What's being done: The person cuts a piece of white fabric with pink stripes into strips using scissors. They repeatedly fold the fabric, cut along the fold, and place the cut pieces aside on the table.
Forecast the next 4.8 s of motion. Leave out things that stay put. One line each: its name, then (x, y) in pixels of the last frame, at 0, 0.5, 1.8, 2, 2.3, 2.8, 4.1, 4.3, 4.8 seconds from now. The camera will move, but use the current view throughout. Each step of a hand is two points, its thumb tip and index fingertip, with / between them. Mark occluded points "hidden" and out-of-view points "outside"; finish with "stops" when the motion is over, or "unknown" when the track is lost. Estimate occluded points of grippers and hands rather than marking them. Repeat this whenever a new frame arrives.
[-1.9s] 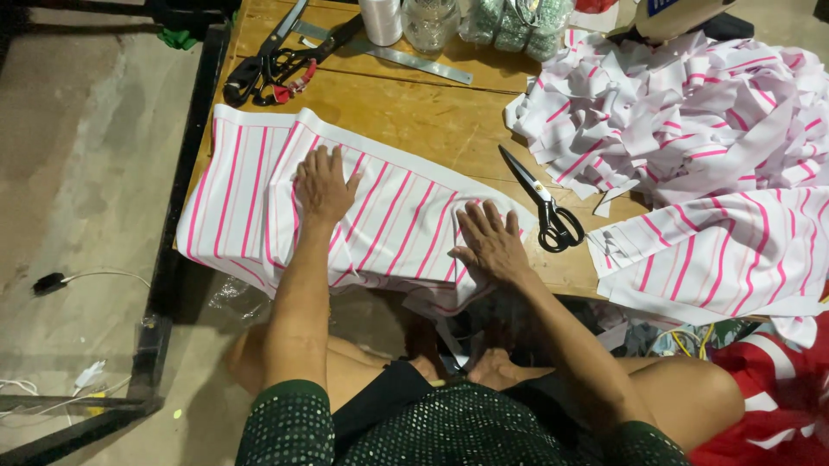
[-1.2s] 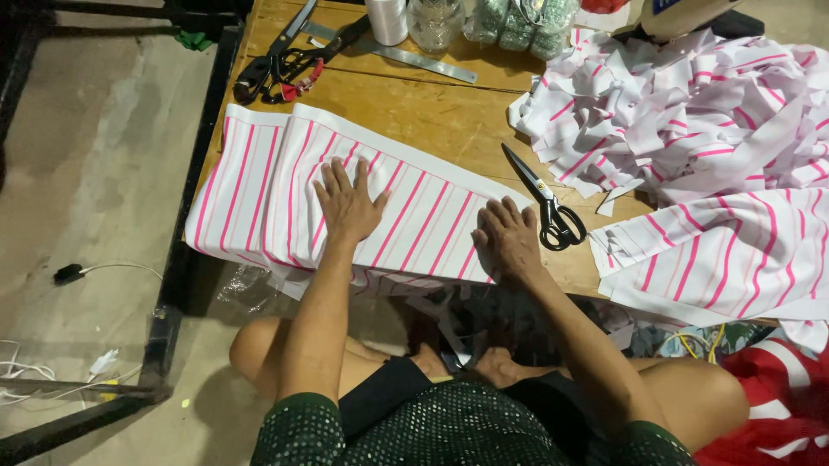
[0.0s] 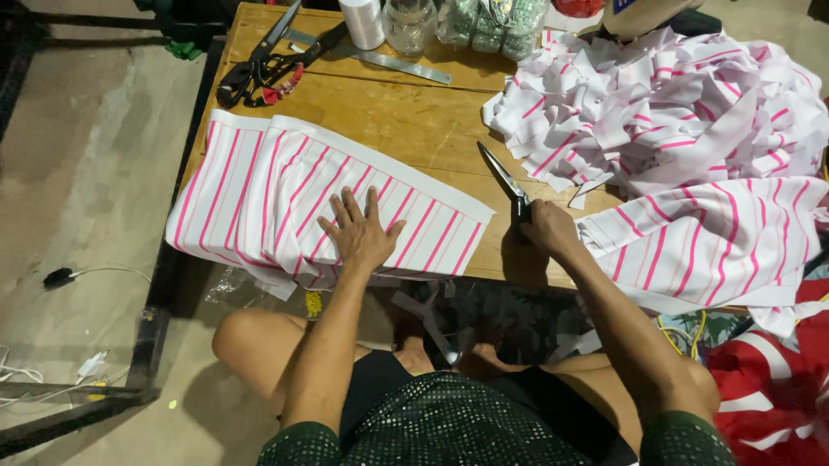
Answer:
black-handled tailor scissors: (517, 193) (555, 246) (532, 243) (531, 245) (509, 233) (507, 236) (466, 213) (462, 211) (448, 203)
right hand: (523, 227)/(535, 210) (569, 281)/(582, 279) (555, 266)/(570, 274) (551, 269)/(568, 275) (522, 262)/(542, 265) (522, 264)/(540, 267) (482, 241)/(502, 242) (474, 232)/(495, 236) (462, 228)/(483, 231)

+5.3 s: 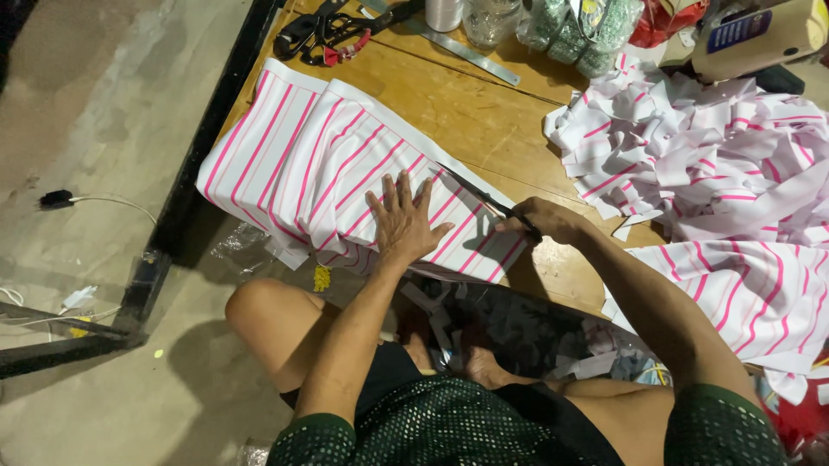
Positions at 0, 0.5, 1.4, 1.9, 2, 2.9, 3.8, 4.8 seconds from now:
black-handled tailor scissors: (490, 202) (482, 195) (452, 172) (487, 202) (496, 203) (548, 222) (576, 260) (520, 228)
white fabric piece with pink stripes: (360, 180) (360, 180) (360, 180) (360, 180) (360, 180) (416, 224) stops
left hand: (449, 229)/(427, 181) (450, 229)/(428, 181) (449, 230)/(428, 182) (442, 220)/(415, 182) (442, 219)/(416, 180) (414, 206)/(388, 170) stops
right hand: (495, 230)/(517, 234) (488, 224)/(511, 230) (459, 199)/(481, 206) (489, 239)/(506, 239) (500, 245)/(512, 241) (538, 251)/(559, 243) (594, 293)/(620, 298) (543, 252)/(553, 256)

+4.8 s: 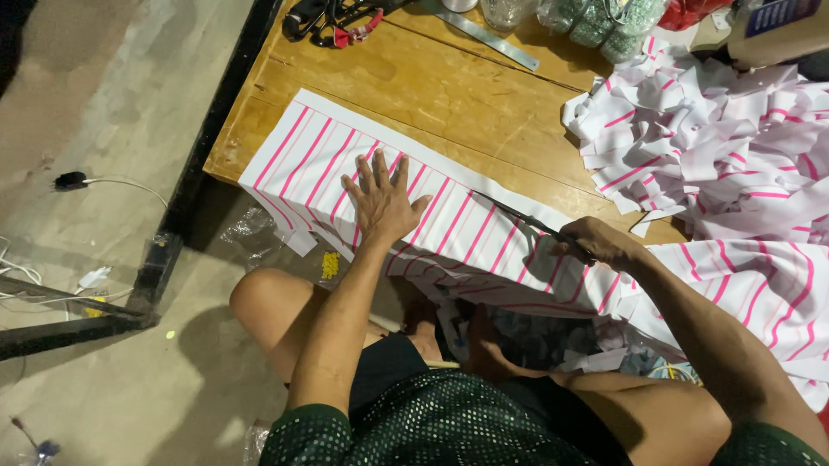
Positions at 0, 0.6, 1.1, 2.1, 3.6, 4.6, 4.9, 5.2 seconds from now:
black-handled tailor scissors: (532, 223) (519, 215) (503, 204) (470, 185) (432, 163) (478, 163) (509, 193) (551, 206)
white fabric piece with pink stripes: (427, 214) (427, 214) (427, 214) (427, 214) (427, 214) (425, 216) (440, 226) (446, 233)
left hand: (427, 199)/(403, 159) (428, 199)/(403, 160) (427, 200)/(403, 160) (428, 203)/(397, 165) (428, 206)/(399, 168) (425, 204)/(397, 168) (455, 216)/(434, 181) (424, 203)/(400, 163)
right hand: (556, 248)/(566, 252) (541, 239)/(550, 243) (520, 228)/(537, 233) (492, 213)/(500, 218) (445, 190)/(466, 192) (470, 193)/(487, 186) (517, 216)/(520, 207) (554, 234)/(564, 222)

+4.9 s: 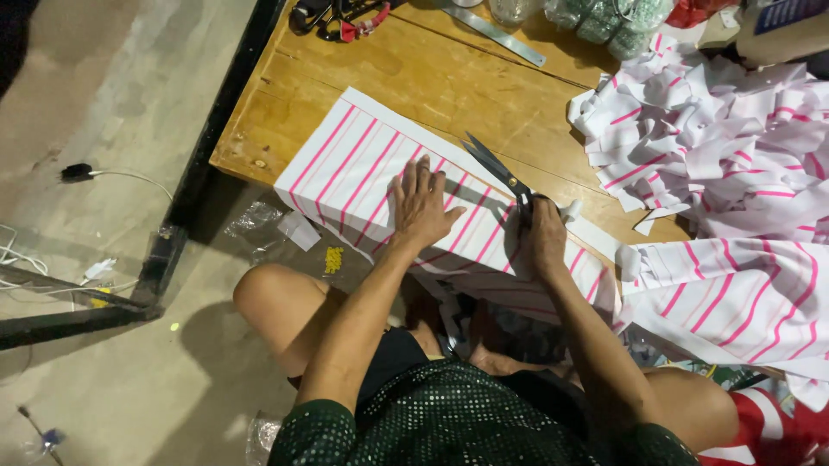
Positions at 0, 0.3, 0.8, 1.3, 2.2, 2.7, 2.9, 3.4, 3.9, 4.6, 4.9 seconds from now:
black-handled tailor scissors: (517, 188) (559, 202) (534, 217) (495, 193) (460, 173) (449, 167) (451, 166) (448, 163) (441, 157) (433, 149) (426, 146)
left hand: (462, 210)/(442, 175) (432, 197)/(408, 156) (442, 200)/(420, 156) (441, 201)/(417, 157) stops
right hand: (524, 211)/(528, 202) (561, 229)/(572, 218) (541, 250)/(557, 253) (503, 223)/(525, 227) (475, 205)/(495, 213) (465, 196)/(481, 204) (460, 195)/(477, 200) (462, 192)/(480, 196) (454, 185)/(475, 191) (442, 177)/(462, 182) (436, 177)/(458, 181)

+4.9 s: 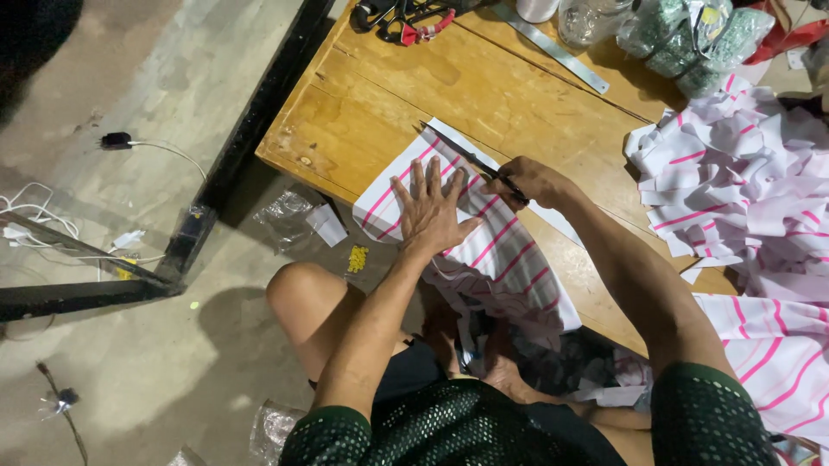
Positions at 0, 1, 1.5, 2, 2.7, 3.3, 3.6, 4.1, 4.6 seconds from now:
black-handled tailor scissors: (475, 162) (499, 177) (477, 205) (485, 199) (491, 206) (491, 206) (491, 206) (511, 200) (547, 199)
white fabric piece with pink stripes: (470, 241) (461, 233) (445, 234) (444, 227) (459, 236) (459, 236) (459, 236) (457, 224) (478, 232)
long white fabric strip: (552, 217) (552, 217) (552, 217) (552, 217) (552, 208) (757, 159) hidden hidden hidden
left hand: (479, 224)/(459, 172) (472, 214)/(450, 168) (443, 195)/(432, 171) (458, 198)/(447, 170) (477, 203)/(473, 176) (485, 208)/(475, 174) (488, 213)/(477, 177) (478, 218)/(479, 211) (514, 281)/(530, 258)
right hand: (479, 193)/(501, 200) (514, 217)/(514, 211) (490, 240)/(496, 216) (490, 235)/(492, 212) (559, 238)/(577, 229) (750, 156)/outside (585, 210)/(591, 199) (494, 241)/(501, 219) (538, 234)/(542, 215)

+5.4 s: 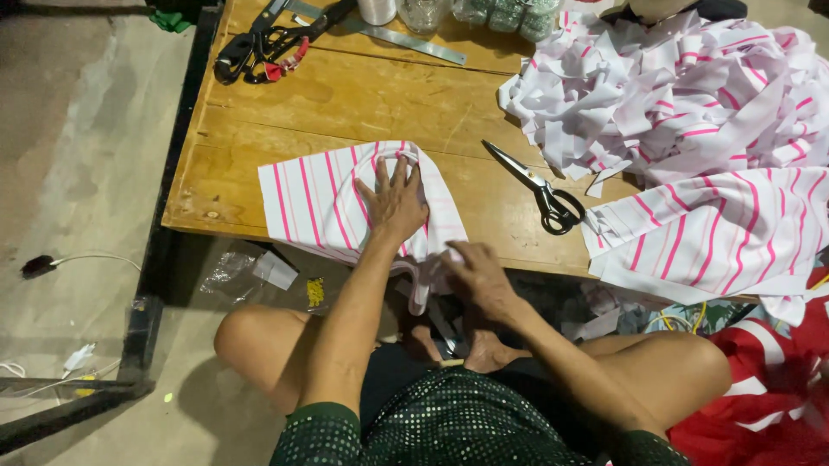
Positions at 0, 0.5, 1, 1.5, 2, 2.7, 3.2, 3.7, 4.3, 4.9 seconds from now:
black-handled tailor scissors: (539, 186) (539, 186) (539, 186) (539, 186) (539, 186) (539, 186) (539, 186) (539, 186) (533, 196) (571, 261)
white fabric piece with pink stripes: (376, 210) (398, 208) (412, 211) (362, 191) (398, 196) (357, 180) (340, 173) (329, 175) stops
left hand: (425, 207)/(416, 168) (438, 216)/(439, 197) (440, 199)/(437, 177) (347, 175)/(318, 151) (436, 205)/(428, 175) (343, 160)/(325, 128) (314, 152)/(286, 111) (420, 203)/(394, 165) (437, 215)/(414, 175) (436, 211)/(413, 178)
right hand: (446, 273)/(440, 259) (470, 200)/(469, 187) (410, 225)/(412, 212) (426, 260)/(432, 237) (463, 209)/(471, 189) (432, 226)/(443, 192) (424, 236)/(434, 196) (493, 209)/(497, 199) (543, 231)/(549, 214) (587, 295)/(607, 303)

